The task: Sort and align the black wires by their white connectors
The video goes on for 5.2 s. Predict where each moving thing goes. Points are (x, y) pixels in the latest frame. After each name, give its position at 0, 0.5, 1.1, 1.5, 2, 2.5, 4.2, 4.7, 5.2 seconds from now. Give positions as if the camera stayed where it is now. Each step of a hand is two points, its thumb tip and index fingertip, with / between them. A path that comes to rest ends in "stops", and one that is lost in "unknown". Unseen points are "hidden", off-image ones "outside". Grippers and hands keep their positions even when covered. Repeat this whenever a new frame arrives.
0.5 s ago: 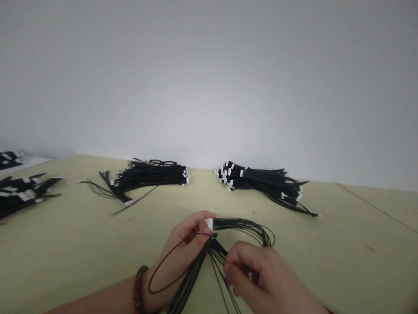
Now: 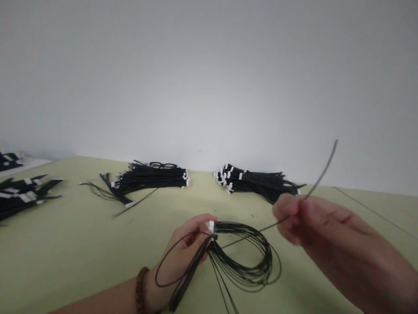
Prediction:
black wire harness with white connectors: (216, 244) (221, 262) (224, 264) (224, 265) (217, 247) (217, 250) (226, 268) stops
left hand: (214, 233)/(216, 221) (215, 251)/(221, 240) (218, 255)/(226, 246) (219, 257)/(227, 245) (217, 237)/(218, 225) (217, 239)/(218, 227) (217, 258)/(228, 253) stops

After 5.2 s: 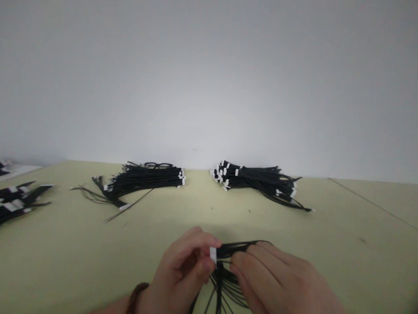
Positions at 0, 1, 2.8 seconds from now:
black wire harness with white connectors: (221, 268) (229, 276) (230, 280)
left hand: (213, 258)/(223, 251) (217, 263)/(227, 257) (229, 283)/(228, 264)
right hand: (243, 261)/(242, 287) (244, 266)/(250, 300) (245, 265)/(248, 296)

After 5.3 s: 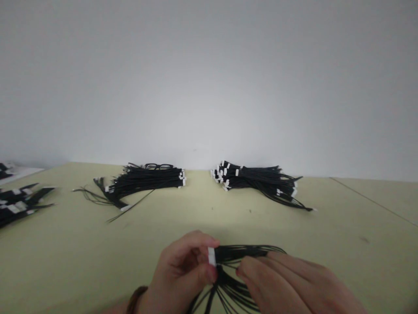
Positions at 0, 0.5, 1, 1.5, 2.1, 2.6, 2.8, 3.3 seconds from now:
black wire harness with white connectors: (221, 270) (226, 275) (205, 234) (214, 247) (224, 268) (227, 271) (228, 273) (230, 263)
left hand: (218, 268)/(219, 246) (225, 278)/(226, 258) (201, 220)/(199, 210) (212, 234)/(209, 224) (220, 265)/(222, 250) (225, 272)/(227, 254) (226, 276)/(228, 257) (226, 263)/(227, 250)

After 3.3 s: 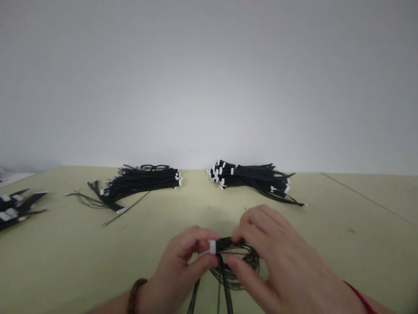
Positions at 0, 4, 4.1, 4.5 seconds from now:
black wire harness with white connectors: (223, 260) (175, 236) (172, 238) (158, 201)
left hand: (219, 260)/(220, 247) (156, 134)/(149, 157) (152, 131)/(148, 156) (142, 158)/(138, 139)
right hand: (230, 260)/(230, 249) (223, 297)/(220, 295) (222, 292)/(217, 288) (263, 239)/(239, 245)

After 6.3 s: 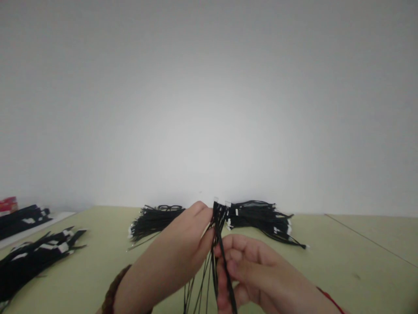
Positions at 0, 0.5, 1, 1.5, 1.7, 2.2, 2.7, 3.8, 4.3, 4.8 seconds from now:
black wire harness with white connectors: (219, 244) (226, 243) (224, 239) (230, 244) (233, 245) (228, 239) (231, 246) (212, 245) (195, 206) (199, 228)
left hand: (211, 229)/(219, 234) (219, 232)/(214, 242) (214, 232)/(228, 244) (224, 243)/(227, 248) (223, 243)/(228, 240) (221, 237)/(224, 246) (230, 242)/(230, 242) (208, 199)/(207, 206) (172, 181)/(174, 189) (184, 189)/(181, 202)
right hand: (225, 262)/(221, 261) (222, 251)/(224, 259) (227, 242)/(221, 245) (230, 237)/(230, 249) (227, 249)/(235, 255) (233, 252)/(236, 262) unknown

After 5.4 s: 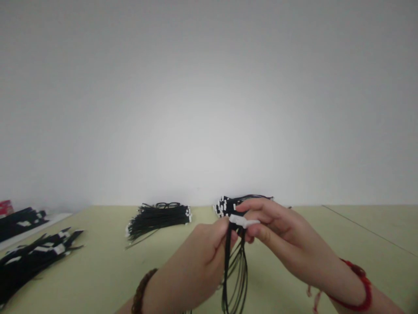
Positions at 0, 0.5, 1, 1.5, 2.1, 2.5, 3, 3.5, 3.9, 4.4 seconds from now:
black wire harness with white connectors: (234, 260) (239, 266) (233, 291) (229, 295) (230, 277) (230, 287) (230, 293) (224, 281) (217, 274) (216, 274)
left hand: (237, 230)/(241, 247) (243, 276)/outside outside (232, 238)/(226, 247) (222, 260)/(220, 267) (223, 259)/(218, 271) (225, 258)/(223, 270) (226, 263)/(225, 276) (221, 260)/(218, 272) (223, 260)/(216, 269)
right hand: (245, 226)/(236, 212) (229, 221)/(234, 231) (218, 263)/(219, 266) (217, 271)/(218, 275) (218, 256)/(217, 260) (219, 265)/(221, 272) (218, 262)/(220, 270) (217, 259)/(222, 268) (216, 285)/(220, 268) (213, 261)/(222, 267)

